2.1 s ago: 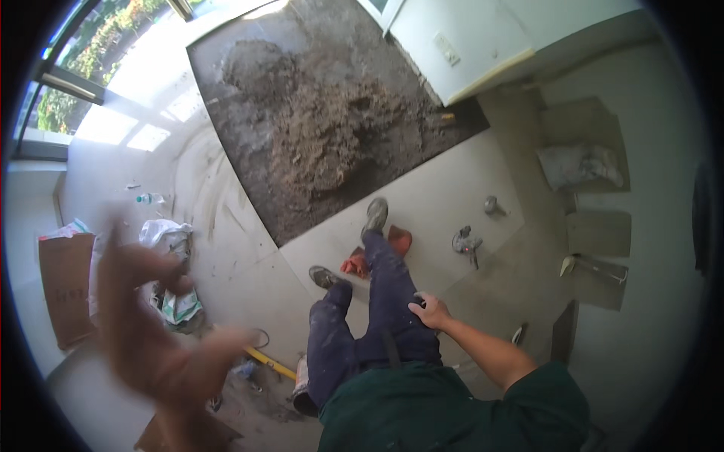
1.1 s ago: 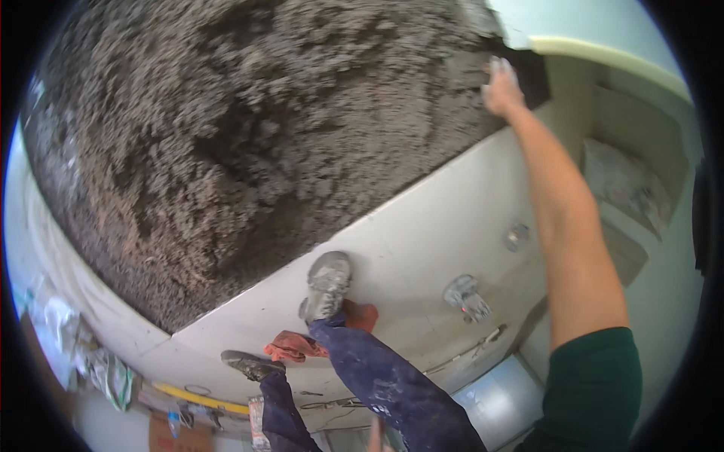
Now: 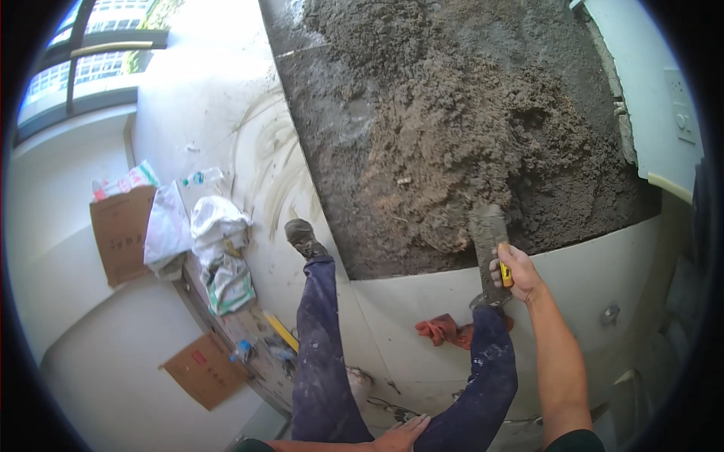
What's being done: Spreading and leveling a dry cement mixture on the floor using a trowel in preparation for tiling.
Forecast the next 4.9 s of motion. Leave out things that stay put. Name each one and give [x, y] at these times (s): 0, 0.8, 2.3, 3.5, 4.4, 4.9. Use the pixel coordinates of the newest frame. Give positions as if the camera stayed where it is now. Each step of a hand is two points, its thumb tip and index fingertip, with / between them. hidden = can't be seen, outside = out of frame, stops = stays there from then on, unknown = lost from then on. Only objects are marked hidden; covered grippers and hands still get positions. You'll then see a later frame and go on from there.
steel trowel with yellow handle: [493, 253] [434, 246] [436, 154] [455, 225] [393, 127] [346, 102]
left hand: outside/[430, 418] [171, 313]/[185, 326] [293, 104]/[274, 100] stops
right hand: [502, 247]/[495, 254] [440, 238]/[440, 246] [436, 137]/[442, 151] [451, 209]/[452, 224] [374, 130]/[386, 141] [335, 111]/[348, 117]

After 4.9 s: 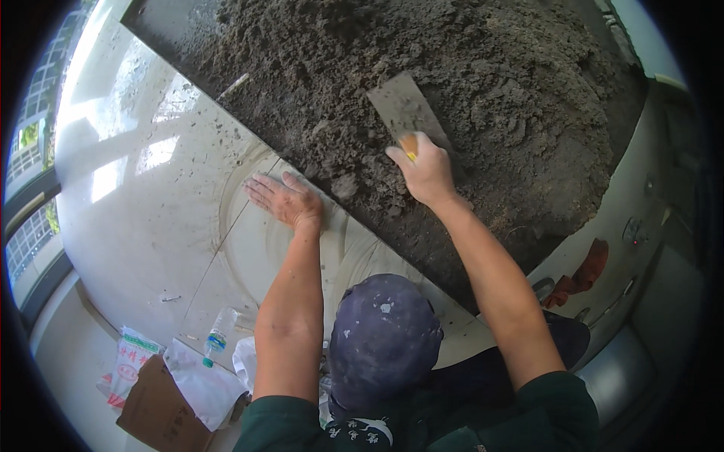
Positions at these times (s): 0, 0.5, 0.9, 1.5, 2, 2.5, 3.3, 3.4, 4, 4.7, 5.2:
steel trowel with yellow handle: [412, 124] [376, 146] [386, 145] [333, 133] [371, 180] [584, 214] [528, 210] [524, 213] [577, 228] [490, 219] [430, 207]
left hand: [286, 172]/[254, 175] [286, 173]/[254, 176] [287, 172]/[254, 175] [294, 167]/[256, 169] [304, 180]/[273, 168] [294, 190]/[267, 181] [434, 219]/[443, 209] [436, 216]/[445, 204] [227, 130]/[206, 120] [335, 253]/[310, 243] [348, 252]/[317, 243]
right hand: [388, 147]/[407, 147] [355, 170]/[377, 166] [374, 173]/[395, 168] [318, 136]/[343, 142] [346, 195]/[366, 196] [568, 207]/[565, 215] [526, 219]/[523, 223] [520, 226]/[517, 229] [572, 228]/[568, 232] [480, 231]/[475, 234] [423, 227]/[430, 230]

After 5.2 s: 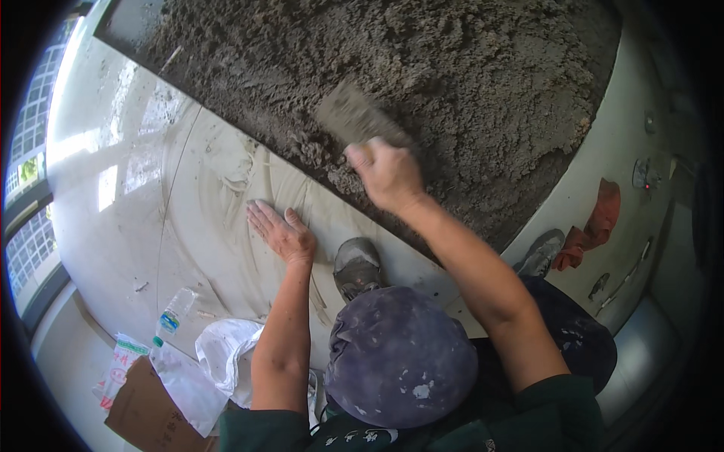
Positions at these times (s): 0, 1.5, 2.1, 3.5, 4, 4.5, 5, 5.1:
steel trowel with yellow handle: [364, 128] [450, 41] [490, 169] [560, 165] [494, 225] [499, 240] [511, 262] [505, 267]
right hand: [356, 149]/[375, 161] [432, 61]/[450, 76] [470, 195]/[484, 196] [538, 175]/[545, 181] [487, 251]/[502, 243] [488, 271]/[501, 256] [506, 289]/[515, 278] [500, 297]/[509, 288]

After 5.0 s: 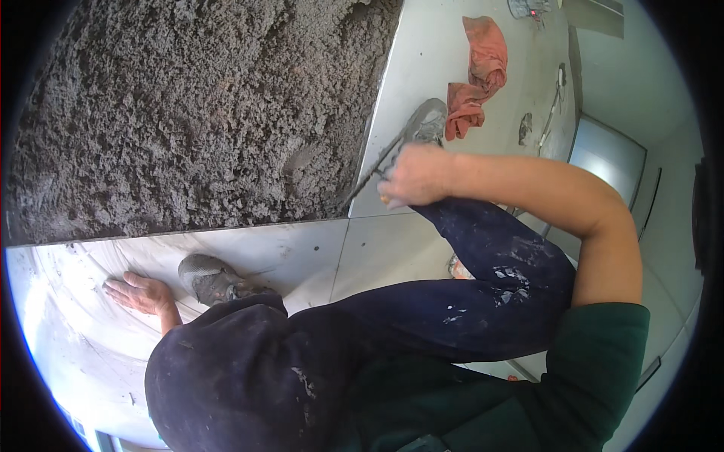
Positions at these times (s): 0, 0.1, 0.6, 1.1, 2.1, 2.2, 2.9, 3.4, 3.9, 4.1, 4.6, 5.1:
steel trowel with yellow handle: [379, 166] [378, 174] [404, 86] [406, 45] [415, 4] [404, 33] [393, 53] [333, 139] [238, 147] [230, 105] [327, 145] outside
left hand: [125, 272]/[106, 281] [126, 271]/[107, 280] [129, 272]/[108, 281] [128, 279]/[110, 285] [161, 310]/[149, 303] [161, 301]/[148, 295] [177, 279]/[161, 282] [189, 278]/[170, 292] [199, 282]/[179, 298] [201, 292]/[184, 306] [199, 284]/[179, 297] [190, 277]/[169, 290]
right hand: [390, 202]/[396, 181] [392, 212]/[397, 195] [423, 128]/[432, 123] [429, 83]/[430, 67] [433, 45]/[435, 29] [424, 66]/[428, 51] [420, 80]/[419, 58] [349, 171]/[356, 148] [247, 183]/[262, 156] [250, 155]/[259, 126] [356, 172]/[353, 146] outside

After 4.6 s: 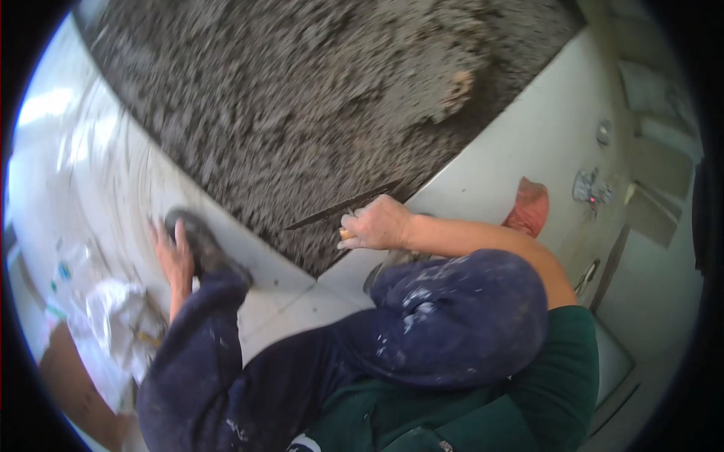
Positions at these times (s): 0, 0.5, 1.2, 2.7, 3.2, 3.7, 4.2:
steel trowel with yellow handle: [345, 210] [472, 63] [500, 103] [462, 25] outside [537, 112] [451, 58]
left hand: [180, 222]/[159, 216] [179, 212]/[158, 206] [126, 109]/[110, 110] [115, 87]/[103, 94] stops
right hand: [350, 245]/[364, 225] [445, 82]/[465, 84] [501, 92]/[485, 107] outside/[435, 23] outside [545, 89]/[529, 106] [450, 25]/[429, 45]

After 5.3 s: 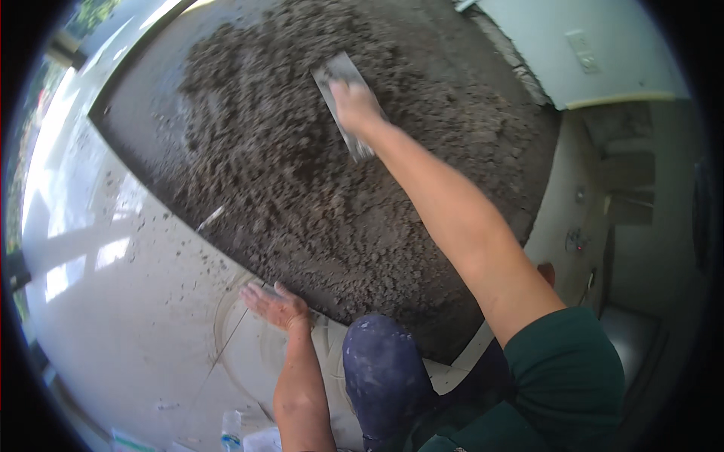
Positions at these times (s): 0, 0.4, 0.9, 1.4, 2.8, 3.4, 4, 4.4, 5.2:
steel trowel with yellow handle: [348, 106] [523, 263] [454, 227] [389, 119] [492, 116] [486, 122] [368, 55] [382, 139] [522, 261]
left hand: [277, 284]/[250, 283] [263, 278]/[234, 278] [259, 279]/[231, 281] [247, 280]/[220, 282] [249, 283]/[223, 286] [256, 282]/[230, 287] [278, 277]/[252, 277] [275, 281]/[249, 281] [252, 274]/[225, 275]
right hand: [335, 82]/[343, 97] [528, 249]/[517, 255] [451, 207]/[437, 219] [365, 121]/[356, 124] [488, 107]/[478, 114] [483, 111]/[472, 121] [360, 22]/[354, 39] [367, 126]/[356, 144] [535, 252]/[524, 258]

